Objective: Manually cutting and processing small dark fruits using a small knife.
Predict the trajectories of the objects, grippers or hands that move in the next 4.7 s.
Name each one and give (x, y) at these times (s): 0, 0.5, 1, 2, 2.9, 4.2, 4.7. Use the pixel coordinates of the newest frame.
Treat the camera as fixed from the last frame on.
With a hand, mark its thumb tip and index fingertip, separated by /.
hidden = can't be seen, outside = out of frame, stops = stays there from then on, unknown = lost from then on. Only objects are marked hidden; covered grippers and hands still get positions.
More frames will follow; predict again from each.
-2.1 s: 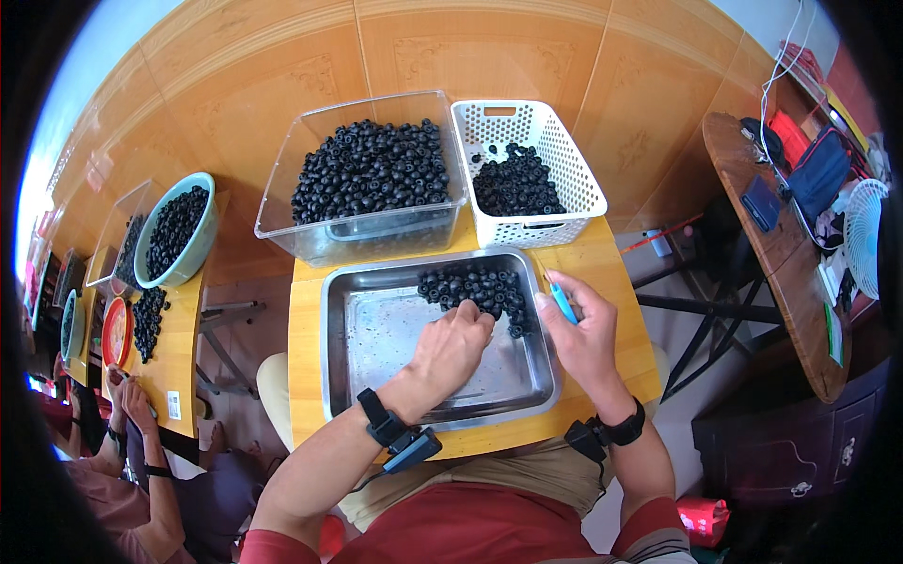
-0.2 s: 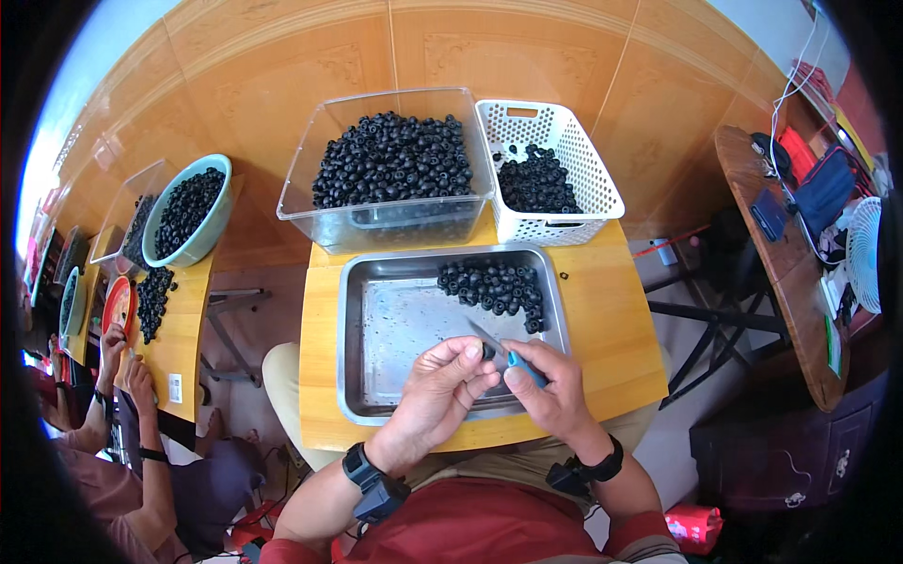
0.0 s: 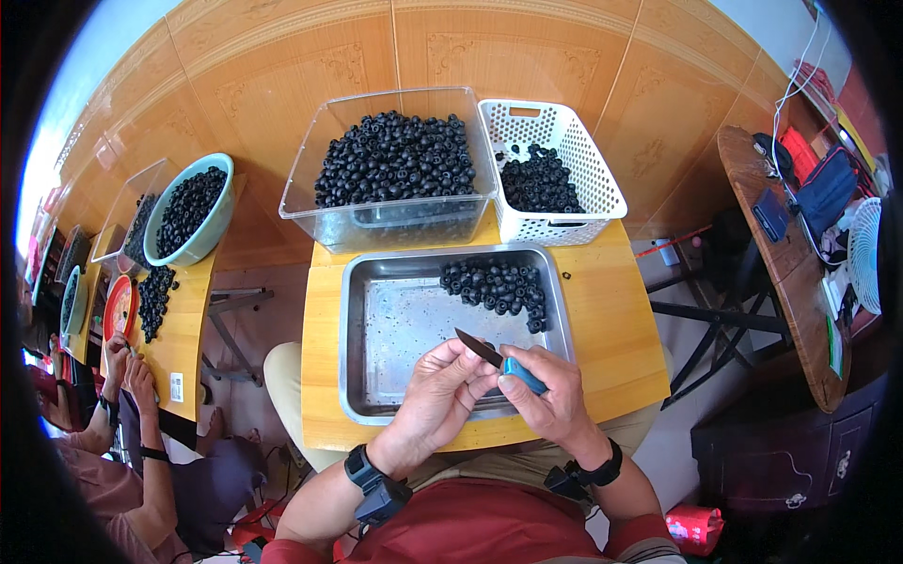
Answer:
small knife with blue handle: (504, 362) (500, 373) (505, 354) (577, 196) (578, 307) (509, 369) (515, 356)
small dark fruit: (488, 350) (481, 357) (481, 370) hidden hidden hidden hidden
small dark fruit: hidden hidden hidden hidden (534, 335) (490, 354) (483, 373)
left hand: (468, 350)/(480, 350) (462, 359)/(473, 356) (462, 363)/(473, 363) (501, 375)/(497, 369) (529, 345)/(534, 333) (476, 358)/(479, 347) (470, 371)/(476, 364)
right hand: (502, 379)/(507, 348) (498, 387)/(501, 357) (496, 380)/(493, 344) (563, 210)/(572, 196) (564, 323)/(566, 301) (509, 386)/(510, 356) (516, 372)/(515, 347)

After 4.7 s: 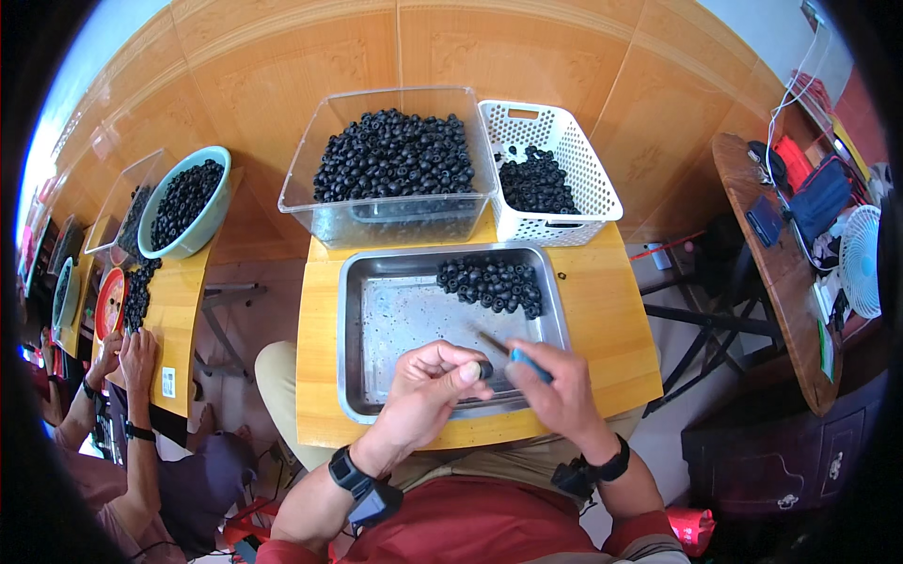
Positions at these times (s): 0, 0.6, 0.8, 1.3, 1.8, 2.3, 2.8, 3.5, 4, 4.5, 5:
small knife with blue handle: (514, 354) (495, 371) (549, 273) (565, 231) (572, 297) (566, 314) (586, 322) (586, 344) (568, 364) (567, 362) (572, 344)
small dark fruit: hidden hidden hidden hidden hidden hidden (439, 388) (439, 388) (439, 384) (441, 375) (420, 381)
left hand: (469, 367)/(475, 361) (475, 376)/(476, 363) (480, 369)/(478, 360) (500, 336)/(502, 315) (505, 317)/(503, 311) (495, 335)/(498, 322) (446, 345)/(447, 331) (412, 358)/(418, 343) (433, 392)/(444, 376) (437, 384)/(444, 369) (423, 391)/(421, 378)
right hand: (514, 369)/(513, 345) (488, 388)/(486, 358) (536, 287)/(543, 266) (558, 244)/(568, 222) (560, 306)/(564, 287) (554, 325)/(557, 310) (571, 338)/(572, 324) (569, 360)/(571, 345) (553, 376)/(553, 362) (552, 375)/(553, 360) (566, 354)/(573, 342)

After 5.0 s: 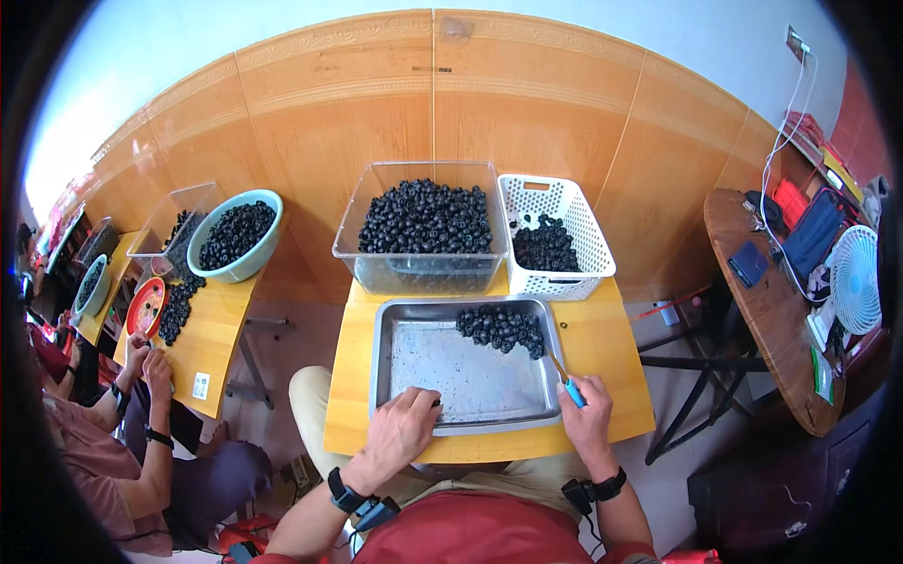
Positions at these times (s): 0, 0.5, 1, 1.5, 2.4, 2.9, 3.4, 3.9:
small dark fruit: (436, 403) (427, 394) stops
left hand: (437, 412)/(437, 402) (430, 401)/(425, 392) (428, 392)/(423, 381) (429, 392)/(423, 383) (435, 399)/(432, 392) (433, 401)/(431, 392) (429, 400)/(428, 391) (427, 396)/(428, 388)

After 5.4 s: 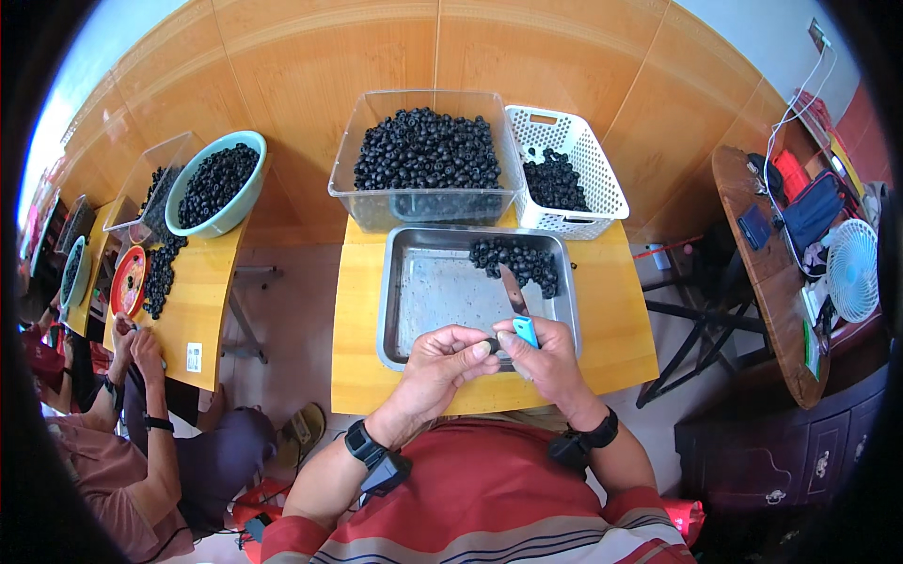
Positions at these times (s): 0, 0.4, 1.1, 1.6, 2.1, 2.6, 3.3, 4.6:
small knife with blue handle: (521, 314) (502, 347) (505, 364) (515, 351) (530, 317) (592, 209) (605, 322) (545, 347)
small dark fruit: (492, 345) (488, 343) (486, 353) (482, 366) hidden hidden hidden hidden
small dark fruit: hidden hidden hidden hidden hidden hidden (547, 302) (529, 336)
left hand: (479, 347)/(486, 337) (475, 345)/(482, 335) (472, 360)/(480, 348) (469, 366)/(474, 359) (484, 368)/(485, 362) (531, 341)/(526, 322) (544, 305)/(547, 300) (516, 338)/(525, 331)
right hand: (503, 339)/(494, 333) (505, 363)/(503, 335) (507, 380)/(506, 350) (506, 371)/(504, 338) (518, 335)/(521, 310) (584, 218)/(594, 203) (594, 329)/(600, 312) (547, 360)/(546, 335)

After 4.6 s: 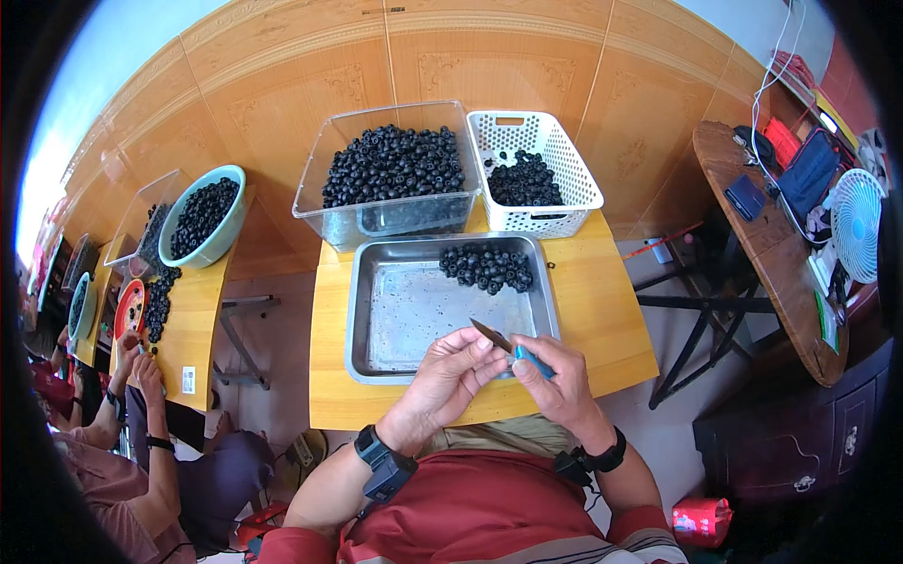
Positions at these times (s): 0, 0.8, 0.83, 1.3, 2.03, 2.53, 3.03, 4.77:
small knife with blue handle: (514, 350) (499, 354) (500, 354) (540, 313) (539, 217) (576, 274) (600, 337) (497, 354)
small dark fruit: (497, 340) (480, 340) (480, 338) (473, 354) hidden hidden hidden hidden
left hand: (482, 342)/(492, 334) (468, 345)/(475, 333) (466, 345)/(474, 332) (459, 353)/(469, 342) (460, 352)/(465, 349) (513, 310)/(513, 292) (521, 291)/(522, 286) (466, 342)/(477, 337)
right hand: (515, 363)/(516, 337) (497, 367)/(504, 342) (496, 367)/(503, 341) (528, 331)/(531, 312) (531, 229)/(542, 211) (565, 283)/(571, 272) (590, 344)/(593, 332) (498, 366)/(500, 342)

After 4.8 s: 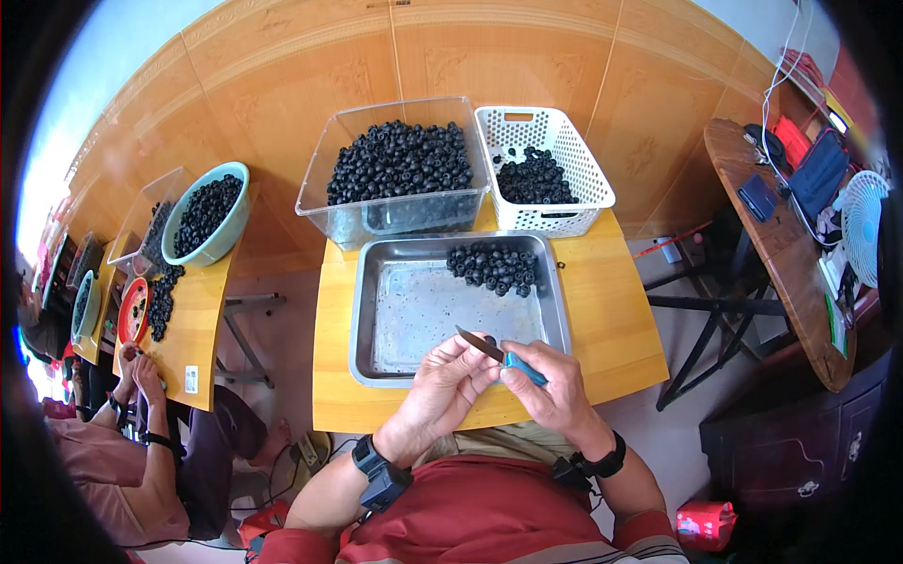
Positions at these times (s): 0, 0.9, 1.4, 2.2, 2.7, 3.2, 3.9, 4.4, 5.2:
small knife with blue handle: (505, 358) (492, 352) (551, 202) (595, 310) (543, 329) (527, 340) (516, 350) (499, 350) (563, 252)
small dark fruit: hidden hidden hidden hidden (523, 322) (510, 322) (497, 335) hidden hidden
left hand: (474, 345)/(485, 340) (468, 356)/(478, 350) (477, 354)/(482, 346) (525, 302)/(526, 290) (519, 330)/(523, 316) (493, 330)/(504, 316) (482, 343)/(495, 328) (477, 347)/(487, 340) (496, 307)/(497, 286)
right hand: (506, 371)/(509, 345) (485, 369)/(490, 336) (540, 216)/(553, 199) (582, 319)/(589, 301) (540, 340)/(542, 320) (525, 355)/(529, 329) (513, 363)/(519, 336) (486, 367)/(489, 331) (553, 257)/(564, 237)

